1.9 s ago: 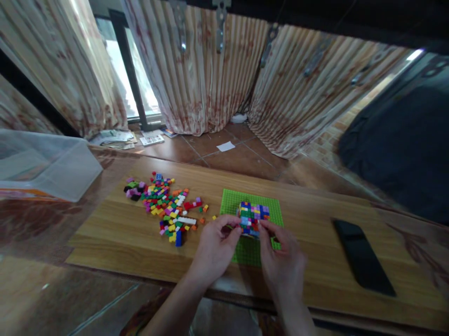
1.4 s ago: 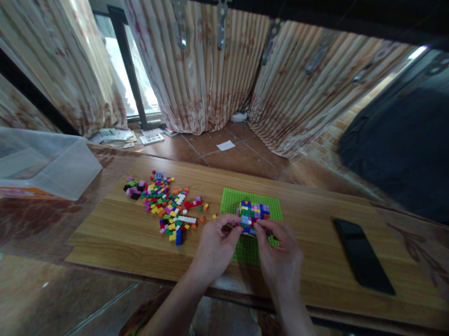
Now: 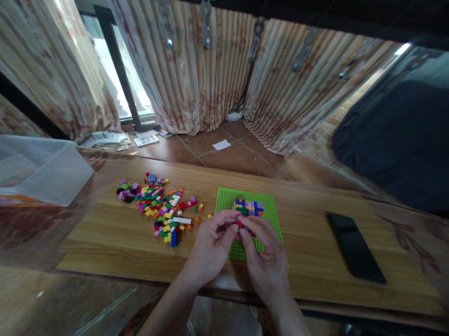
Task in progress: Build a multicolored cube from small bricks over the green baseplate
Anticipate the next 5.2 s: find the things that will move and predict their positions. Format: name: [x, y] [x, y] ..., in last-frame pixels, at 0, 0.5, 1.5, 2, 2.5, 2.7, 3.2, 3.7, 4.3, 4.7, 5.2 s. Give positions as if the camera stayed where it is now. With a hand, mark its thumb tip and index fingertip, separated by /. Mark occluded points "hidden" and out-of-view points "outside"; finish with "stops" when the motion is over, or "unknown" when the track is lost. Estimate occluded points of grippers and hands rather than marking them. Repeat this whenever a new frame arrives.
long red brick: [184, 205] [184, 205] [184, 205] [184, 205] [184, 205] [184, 205] [184, 205] [184, 205] [184, 205] [187, 206] [245, 236]
small red brick: [240, 225] [242, 226] [249, 218] [250, 220] [250, 220] [250, 220] [250, 220] [250, 220] [250, 220] [250, 220] hidden
left hand: [240, 226]/[243, 218] [243, 227]/[246, 217] [233, 225]/[238, 221] [233, 226]/[239, 222] [232, 226]/[237, 219] [232, 226]/[238, 218] [233, 228]/[241, 219] [230, 227]/[239, 221] [182, 207]/[191, 201] [187, 209]/[196, 203] [243, 238]/[248, 235]
right hand: [245, 233]/[237, 221] [247, 230]/[242, 226] [254, 223]/[251, 219] [259, 221]/[259, 215] [255, 219]/[261, 212] [254, 220]/[260, 211] [253, 219]/[260, 210] [262, 218]/[263, 210] [265, 222]/[265, 216] [264, 222]/[265, 217] [250, 234]/[249, 224]

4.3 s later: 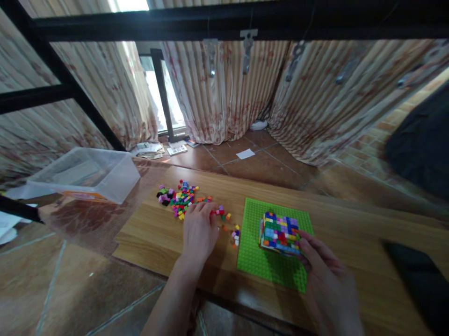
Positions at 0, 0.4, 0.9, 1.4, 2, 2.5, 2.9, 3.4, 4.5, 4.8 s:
long red brick: [216, 212] [217, 213] [281, 253] [290, 244] [307, 235] [281, 241] [276, 238] stops
left hand: [211, 214]/[219, 208] [216, 216]/[224, 210] [277, 254]/[282, 252] [254, 228]/[251, 225] [256, 229]/[255, 231] [267, 235]/[264, 238] [271, 236]/[266, 241] [273, 234]/[267, 240] [272, 230]/[266, 230] [267, 226]/[261, 227]
right hand: [300, 240]/[300, 234] [300, 241]/[300, 235] [285, 251]/[283, 240] [296, 250]/[295, 244] [316, 243]/[315, 238] [292, 246]/[289, 243] [288, 244]/[283, 240] [287, 244]/[282, 242] [287, 244]/[281, 239] [323, 245]/[316, 239]

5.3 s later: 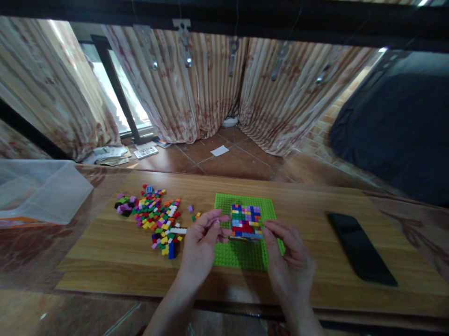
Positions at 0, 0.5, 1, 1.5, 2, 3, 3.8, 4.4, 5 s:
small pink brick: [217, 223] [229, 235] [233, 237] [252, 228] [252, 225] [252, 224] [252, 225] [256, 224] hidden
left hand: [225, 222]/[223, 213] [234, 232]/[237, 217] [235, 232]/[239, 217] [231, 227]/[232, 217] [230, 230]/[232, 223] [230, 232]/[236, 226] [231, 234]/[236, 227] stops
right hand: [268, 232]/[262, 227] [236, 243]/[231, 230] [239, 242]/[234, 237] [255, 234]/[252, 230] [257, 231]/[253, 227] [255, 229]/[253, 227] [255, 227]/[254, 224] [259, 225]/[257, 221] [257, 226]/[256, 221]

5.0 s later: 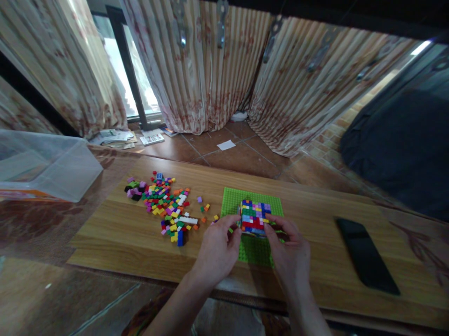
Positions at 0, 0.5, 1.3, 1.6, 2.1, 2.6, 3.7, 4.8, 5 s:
small purple brick: [199, 199] [199, 199] [199, 199] hidden hidden hidden [270, 223] [259, 220] [260, 219]
left hand: [239, 230]/[244, 219] [238, 231]/[244, 221] [231, 227]/[237, 219] [200, 208]/[205, 201] [200, 202]/[204, 205] [228, 213]/[229, 210] [245, 224]/[242, 219] [244, 228]/[242, 223] [245, 228]/[243, 224]
right hand: [267, 223]/[265, 218] [266, 220]/[271, 209] [267, 220]/[271, 211] [272, 221]/[274, 215] [273, 223]/[273, 218] [280, 228]/[276, 221] [279, 224]/[278, 225] [268, 225]/[264, 221] [267, 223]/[267, 220]

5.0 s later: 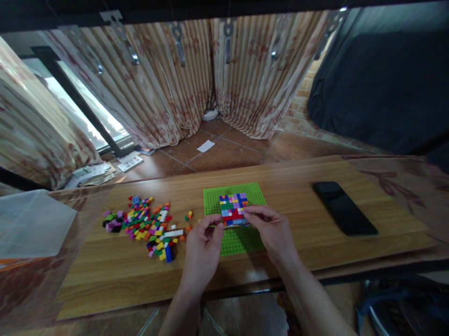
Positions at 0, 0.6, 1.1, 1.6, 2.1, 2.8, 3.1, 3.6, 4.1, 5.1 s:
small yellow brick: [190, 214] [190, 214] [190, 214] hidden hidden [259, 209] [252, 211] stops
left hand: [225, 225]/[224, 220] [222, 225]/[224, 222] [189, 218]/[191, 211] [192, 217]/[199, 213] [233, 229]/[235, 224] [218, 219]/[218, 214] [219, 220]/[219, 216] [221, 221]/[221, 216] [224, 221]/[222, 216] [225, 223]/[224, 215]
right hand: [244, 213]/[244, 210] [243, 212]/[244, 210] [253, 212]/[254, 207] [254, 211]/[253, 208] [232, 227]/[227, 222] [259, 207]/[259, 209] [251, 209]/[250, 209] [249, 209]/[248, 208] stops

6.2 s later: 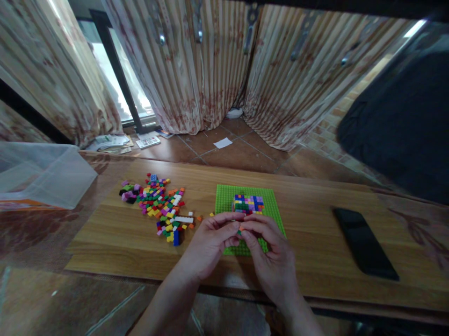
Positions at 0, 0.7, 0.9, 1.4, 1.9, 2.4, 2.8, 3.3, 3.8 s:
small green brick: [239, 233] [229, 227] [229, 227] hidden hidden hidden hidden [238, 228] [242, 230]
small orange brick: [241, 228] [261, 219] [259, 219] [258, 218] [261, 219] [258, 219] [258, 219] hidden hidden
left hand: [245, 225]/[245, 216] [234, 216]/[235, 213] [234, 216]/[235, 214] [235, 218]/[236, 216] [235, 217]/[237, 215] [235, 218]/[238, 216] [235, 216]/[237, 215] [242, 218]/[237, 210] [244, 224]/[245, 212]
right hand: [246, 234]/[240, 229] [266, 225]/[262, 221] [265, 224]/[259, 220] [262, 223]/[260, 220] [266, 223]/[262, 221] [265, 227]/[258, 223] [265, 227]/[257, 223] [245, 236]/[240, 225] [248, 235]/[242, 231]

